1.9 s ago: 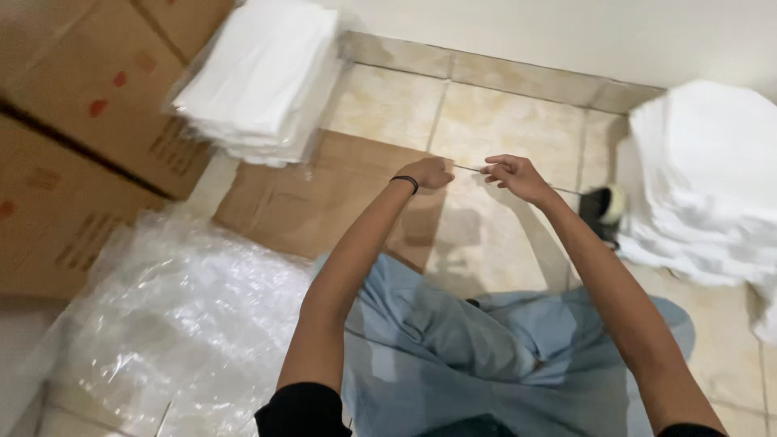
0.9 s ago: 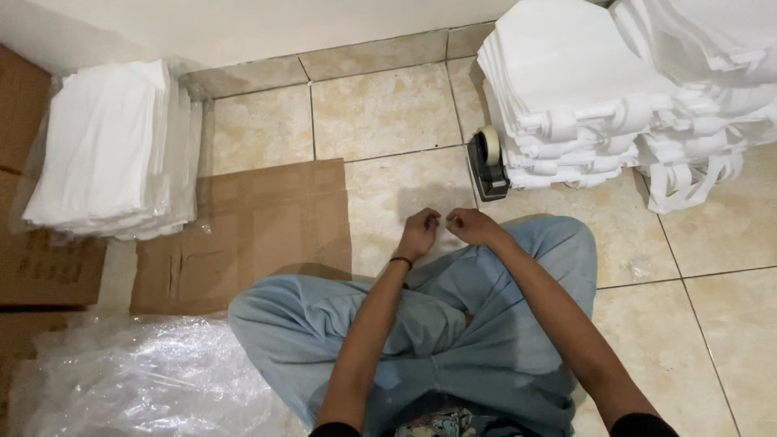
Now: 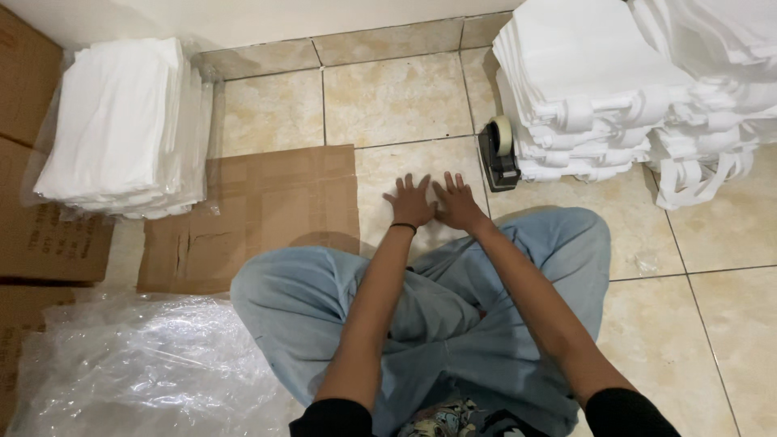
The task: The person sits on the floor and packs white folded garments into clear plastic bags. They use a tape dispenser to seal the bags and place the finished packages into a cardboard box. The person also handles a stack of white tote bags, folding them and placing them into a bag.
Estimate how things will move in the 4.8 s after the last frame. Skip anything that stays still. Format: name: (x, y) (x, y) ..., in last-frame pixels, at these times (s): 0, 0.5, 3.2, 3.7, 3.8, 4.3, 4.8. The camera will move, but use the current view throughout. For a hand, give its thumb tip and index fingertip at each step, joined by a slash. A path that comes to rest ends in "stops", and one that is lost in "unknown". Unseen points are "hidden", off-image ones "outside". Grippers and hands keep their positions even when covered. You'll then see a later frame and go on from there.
stack of white tote bags: (721, 29) (721, 29) outside (418, 53) (399, 65) (406, 150) (401, 152)
left hand: (433, 203)/(426, 179) (440, 198)/(431, 177) outside (378, 67)/(351, 21) (362, 88)/(326, 20) (378, 159)/(373, 156) (379, 163)/(362, 162)

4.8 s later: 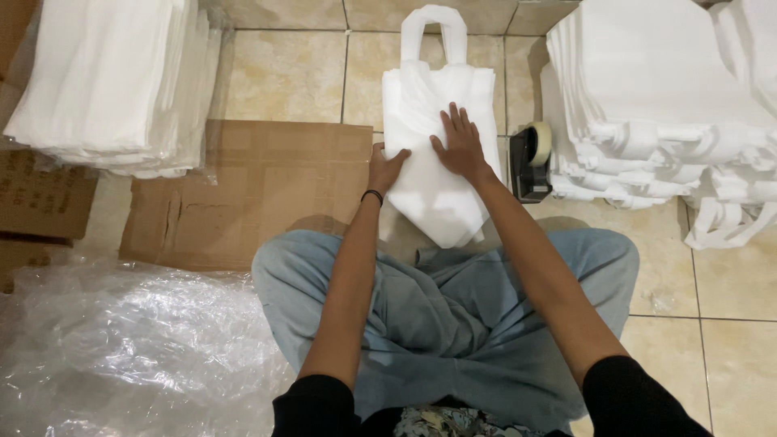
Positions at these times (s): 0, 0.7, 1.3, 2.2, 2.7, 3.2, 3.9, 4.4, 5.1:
stack of white tote bags: (439, 143) (447, 143) (450, 147) (454, 137) stops
left hand: (412, 151)/(392, 146) (413, 151)/(398, 132) (405, 224)/(409, 150) (397, 200)/(405, 146) (428, 226)/(447, 194) (441, 192)/(438, 190) (432, 159)/(430, 163) (444, 172)/(445, 171) (447, 173)/(446, 174)
right hand: (432, 137)/(441, 113) (475, 157)/(509, 142) (497, 224)/(505, 158) (472, 206)/(505, 139) (478, 229)/(475, 181) (473, 188)/(468, 183) (478, 204)/(481, 189) (470, 200)/(466, 204) (476, 175)/(466, 179)

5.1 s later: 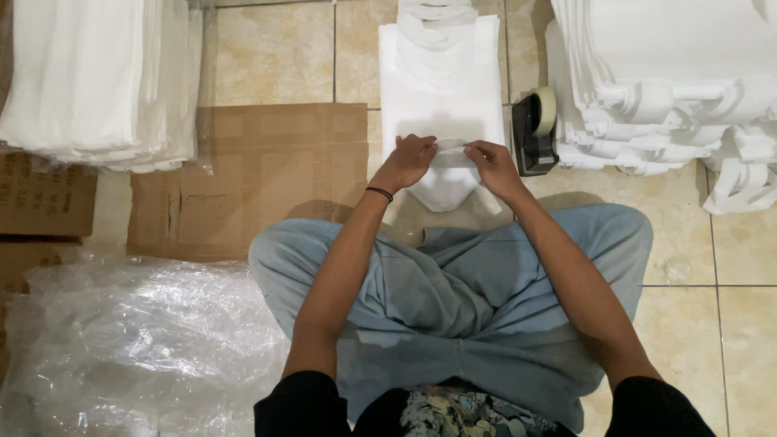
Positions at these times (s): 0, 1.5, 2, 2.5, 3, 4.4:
right hand: (467, 146)/(457, 150) (453, 200)/(448, 190) (449, 204)/(445, 193) (441, 203)/(443, 188) (450, 178)/(450, 175) (457, 152)/(458, 151)

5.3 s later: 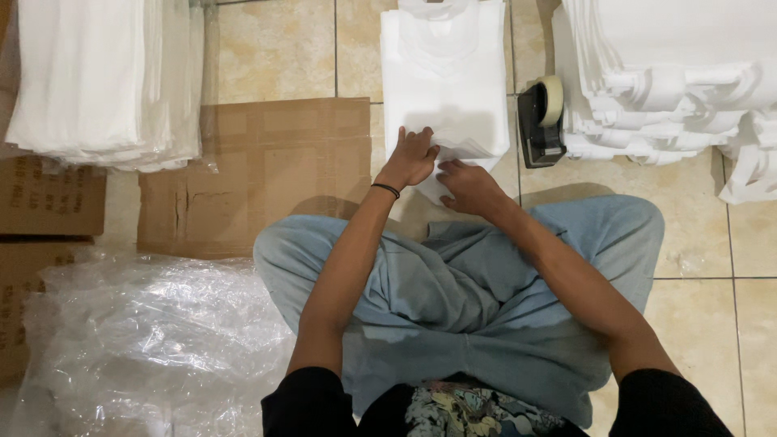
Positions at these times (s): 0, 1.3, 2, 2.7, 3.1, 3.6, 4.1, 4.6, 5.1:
right hand: (444, 200)/(441, 180) (455, 181)/(449, 176) (453, 151)/(454, 150) (454, 149)/(454, 151) (450, 156)/(454, 156) (439, 191)/(437, 169) (445, 191)/(443, 176) (448, 186)/(444, 179) (452, 175)/(445, 176)

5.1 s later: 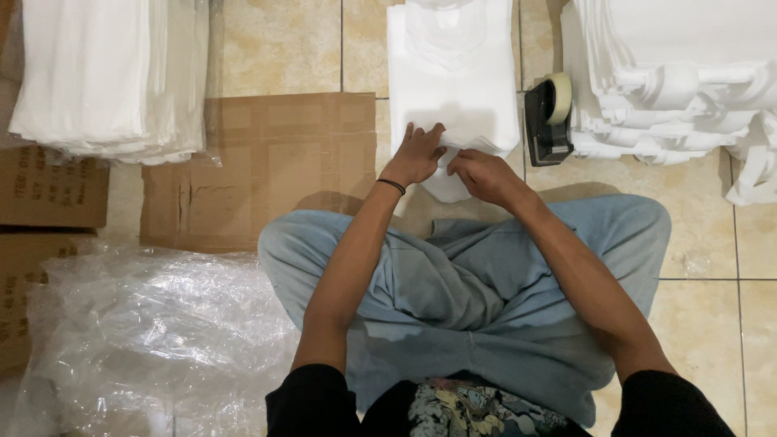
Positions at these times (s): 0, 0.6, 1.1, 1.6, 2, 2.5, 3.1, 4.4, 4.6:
right hand: (458, 172)/(451, 172) (456, 164)/(457, 164) (458, 158)/(457, 165) (457, 157)/(461, 165) (462, 153)/(466, 159) (445, 175)/(452, 175) (443, 197)/(442, 160) (455, 156)/(454, 157) (457, 151)/(455, 152)

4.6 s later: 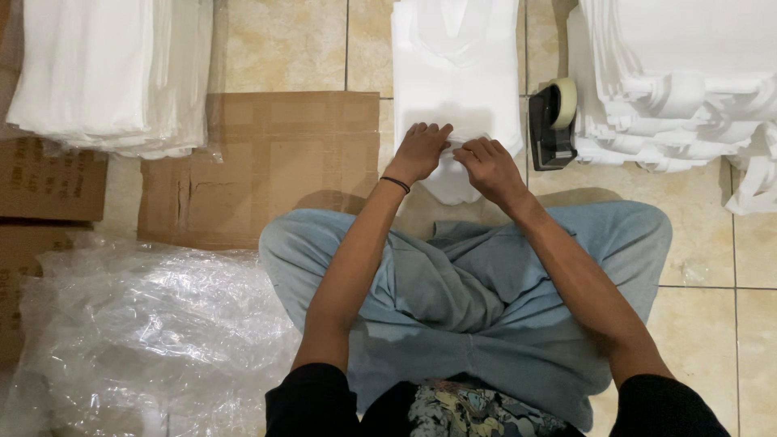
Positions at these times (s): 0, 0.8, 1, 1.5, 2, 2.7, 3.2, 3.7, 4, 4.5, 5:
right hand: (461, 153)/(459, 153) (459, 149)/(463, 147) (459, 150)/(462, 149) (459, 153)/(461, 151) (458, 188)/(452, 174) (452, 190)/(448, 178) (459, 164)/(460, 170) (464, 171)/(456, 170) (459, 163)/(455, 163) (466, 151)/(466, 149) (468, 146)/(463, 142)

